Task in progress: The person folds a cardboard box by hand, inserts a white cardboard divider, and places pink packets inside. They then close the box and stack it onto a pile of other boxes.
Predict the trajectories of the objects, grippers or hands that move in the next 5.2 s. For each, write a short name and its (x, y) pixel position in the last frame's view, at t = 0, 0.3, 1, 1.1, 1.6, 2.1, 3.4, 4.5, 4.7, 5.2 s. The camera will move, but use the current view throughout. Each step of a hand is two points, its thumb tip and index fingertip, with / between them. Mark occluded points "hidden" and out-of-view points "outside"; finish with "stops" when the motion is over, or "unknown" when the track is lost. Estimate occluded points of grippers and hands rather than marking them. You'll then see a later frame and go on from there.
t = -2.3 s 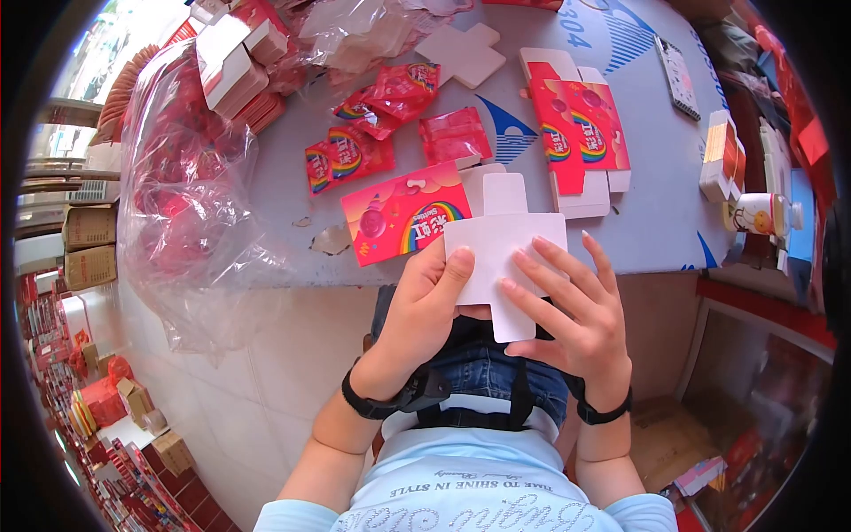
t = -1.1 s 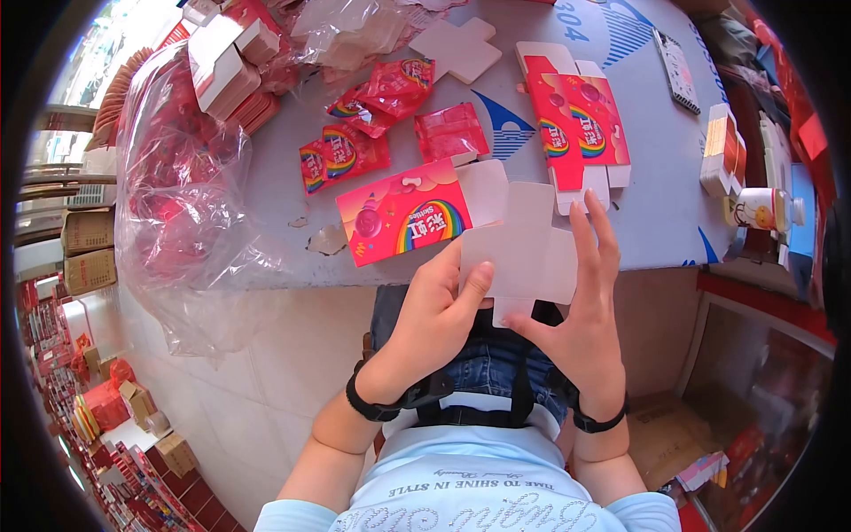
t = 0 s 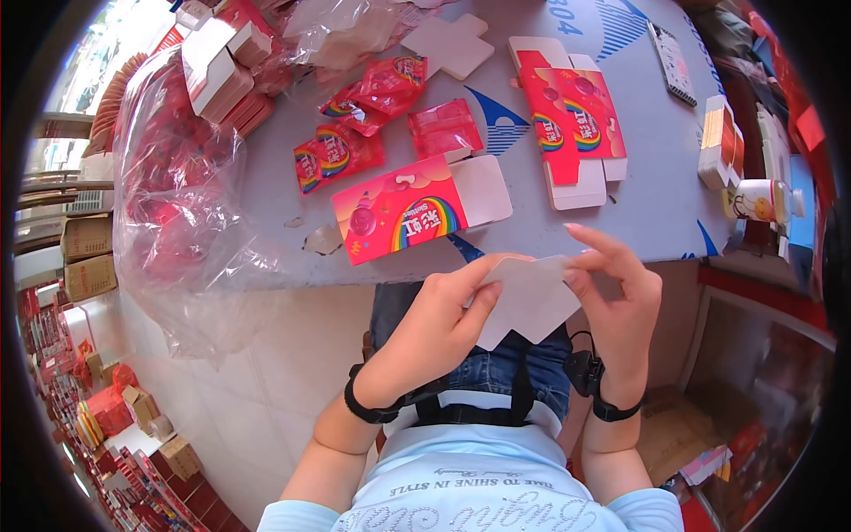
white cardboard divider: (528, 293) (524, 292) (529, 302) (530, 308) (526, 303) (532, 300) (544, 269) (548, 302) stops
left hand: (497, 285)/(519, 263) (491, 278)/(511, 257) (530, 334)/(530, 271) (527, 334)/(528, 276) (514, 335)/(528, 270) (517, 330)/(532, 265) (506, 305)/(485, 224) (507, 328)/(519, 269) (497, 319)/(508, 263) (498, 325)/(505, 268)
right hand: (559, 276)/(570, 231) (578, 328)/(563, 218) (542, 334)/(541, 273) (546, 331)/(544, 281) (601, 309)/(557, 256) (578, 307)/(555, 261) (552, 301)/(569, 247) (551, 336)/(560, 270) (570, 349)/(589, 251) (592, 327)/(595, 265)

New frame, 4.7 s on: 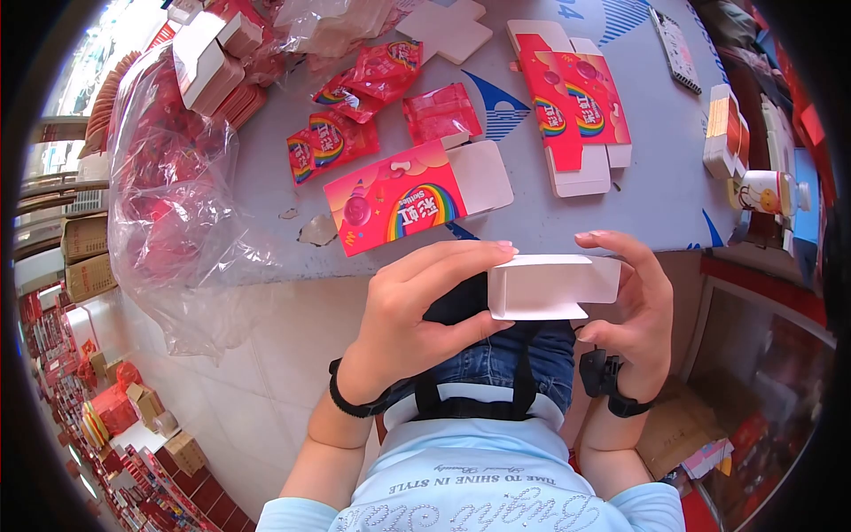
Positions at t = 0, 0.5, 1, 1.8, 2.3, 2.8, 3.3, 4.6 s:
white cardboard divider: (545, 286) (545, 292) (538, 291) (545, 293) (560, 256) (558, 196) (524, 212) (489, 267)
pink Skittles box: (398, 198) (398, 198) (398, 198) (398, 198) (398, 198) (414, 202) (447, 223) (439, 255)
left hand: (497, 312)/(509, 253) (498, 318)/(505, 259) (497, 314)/(500, 255) (505, 323)/(512, 258) (463, 274)/(436, 169) (418, 249)/(396, 150) (447, 268)/(432, 175) (459, 262)/(383, 238)
right hand: (574, 345)/(595, 241) (597, 321)/(601, 256) (599, 287)/(587, 244) (572, 309)/(581, 269) (588, 277)/(599, 240) (580, 220)/(590, 175) (562, 245)/(547, 190) (525, 365)/(525, 311)

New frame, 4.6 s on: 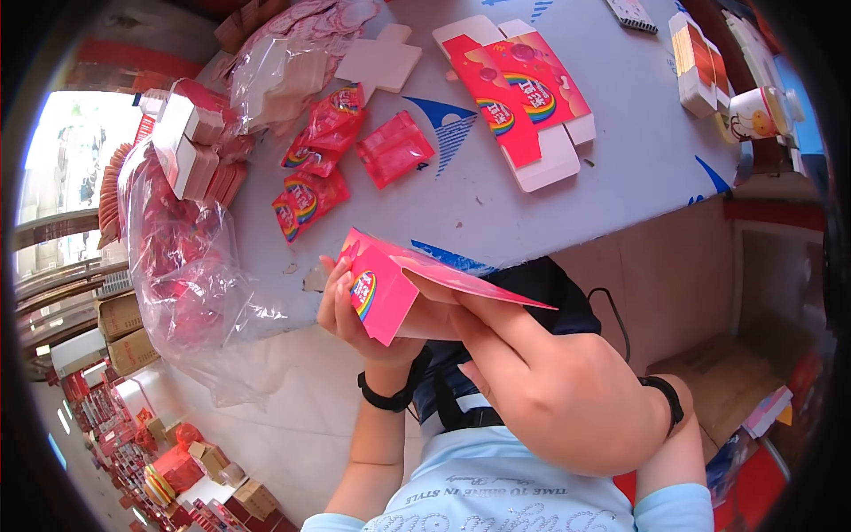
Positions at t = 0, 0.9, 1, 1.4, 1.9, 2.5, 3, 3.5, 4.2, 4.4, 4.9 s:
white cardboard divider: (436, 290) (415, 245) (401, 255) hidden hidden hidden hidden hidden hidden hidden hidden
pink Skittles box: (396, 286) (422, 251) (409, 261) (430, 248) (425, 241) (400, 238) (375, 279) (383, 288) (394, 274) (395, 276) (410, 276)
pink candy packet: (395, 149) (395, 149) (395, 149) (395, 149) (395, 149) (395, 149) (378, 165) (429, 132) (431, 329) (417, 368) hidden
left hand: (431, 285)/(343, 284) (469, 272)/(373, 251) (476, 282)/(374, 249) (429, 270)/(394, 220) (424, 270)/(389, 224) (415, 271)/(363, 227) (397, 306)/(344, 266) (396, 311)/(347, 275) (407, 299)/(363, 264) (407, 299)/(358, 264) (420, 295)/(372, 263)
right hand: (493, 375)/(480, 325) (486, 305)/(477, 275) (482, 299)/(462, 271) (493, 289)/(471, 257) (494, 279)/(448, 249) (507, 176)/(483, 152) (392, 173)/(352, 152) (414, 136)/(397, 128) (425, 408)/(371, 381) (414, 453)/(353, 435) (422, 352)/(397, 332)

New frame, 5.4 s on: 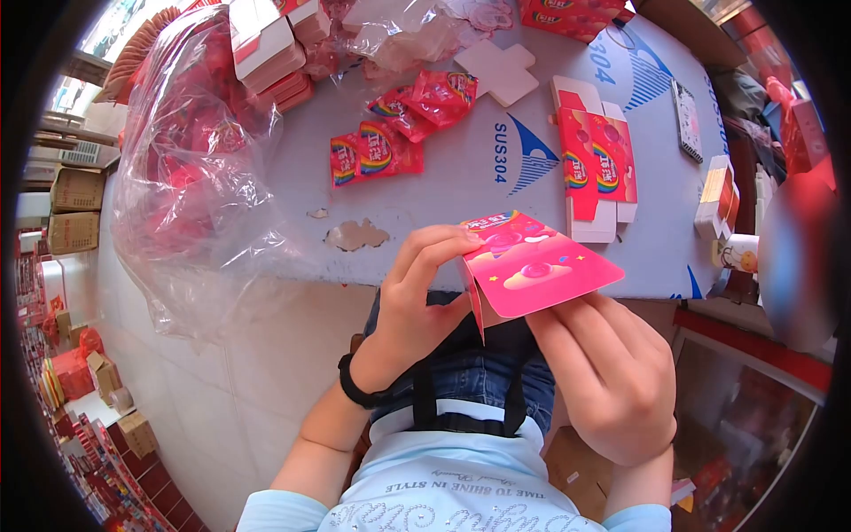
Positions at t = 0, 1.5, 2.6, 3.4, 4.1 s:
right hand: (556, 343)/(549, 306) (536, 344)/(533, 309) (543, 342)/(544, 309) (547, 347)/(537, 311) (524, 340)/(519, 285)

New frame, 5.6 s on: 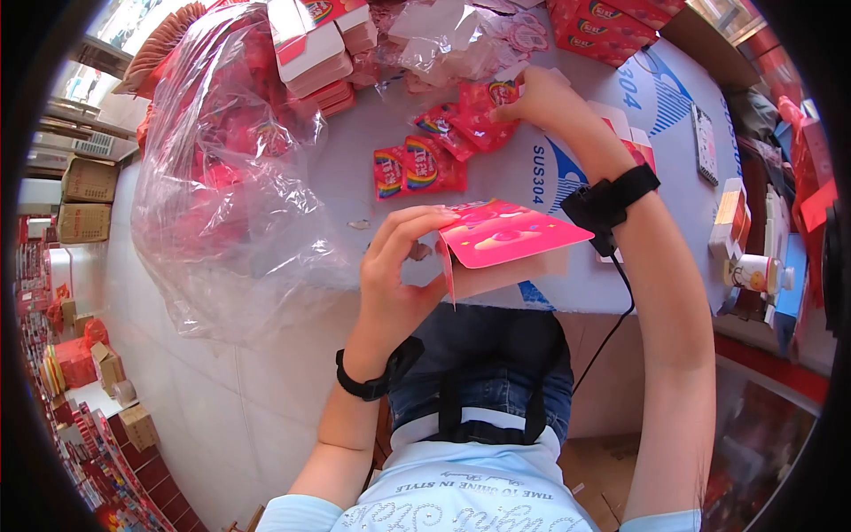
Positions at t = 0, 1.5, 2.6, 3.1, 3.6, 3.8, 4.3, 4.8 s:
pink Skittles box: (503, 245) hidden (575, 277) (573, 280) (569, 279) (568, 278) (573, 285) (566, 284)
right hand: (494, 115)/(518, 91) (586, 326)/(582, 299) (632, 285)/(602, 243) (610, 286)/(579, 250) (591, 277)/(582, 249) (593, 273)/(588, 254) (603, 277)/(588, 275) (587, 286)/(581, 281)

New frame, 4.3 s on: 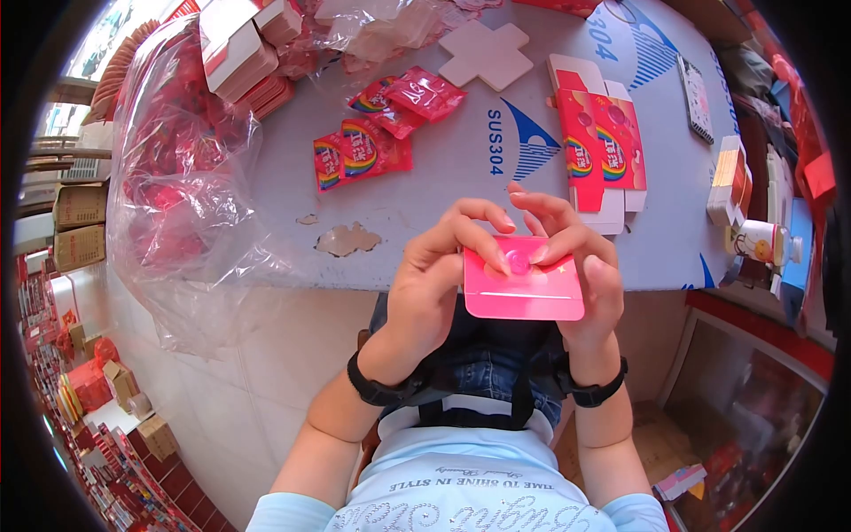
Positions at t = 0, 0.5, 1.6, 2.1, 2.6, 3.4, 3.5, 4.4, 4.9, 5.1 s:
left hand: (480, 262)/(501, 271) (498, 268)/(510, 234) (496, 274)/(502, 238) (492, 276)/(502, 244) (512, 261)/(513, 237) (503, 258)/(508, 235) (506, 264)/(506, 229) (495, 301)/(506, 271) (498, 318)/(511, 273) (503, 313)/(511, 270)
right hand: (562, 263)/(541, 263) (545, 274)/(536, 269) (565, 331)/(552, 198) (550, 288)/(537, 228) (549, 248)/(538, 240) (510, 322)/(519, 272) (513, 313)/(519, 272) (514, 305)/(517, 269) (524, 315)/(525, 269) (527, 306)/(534, 262)

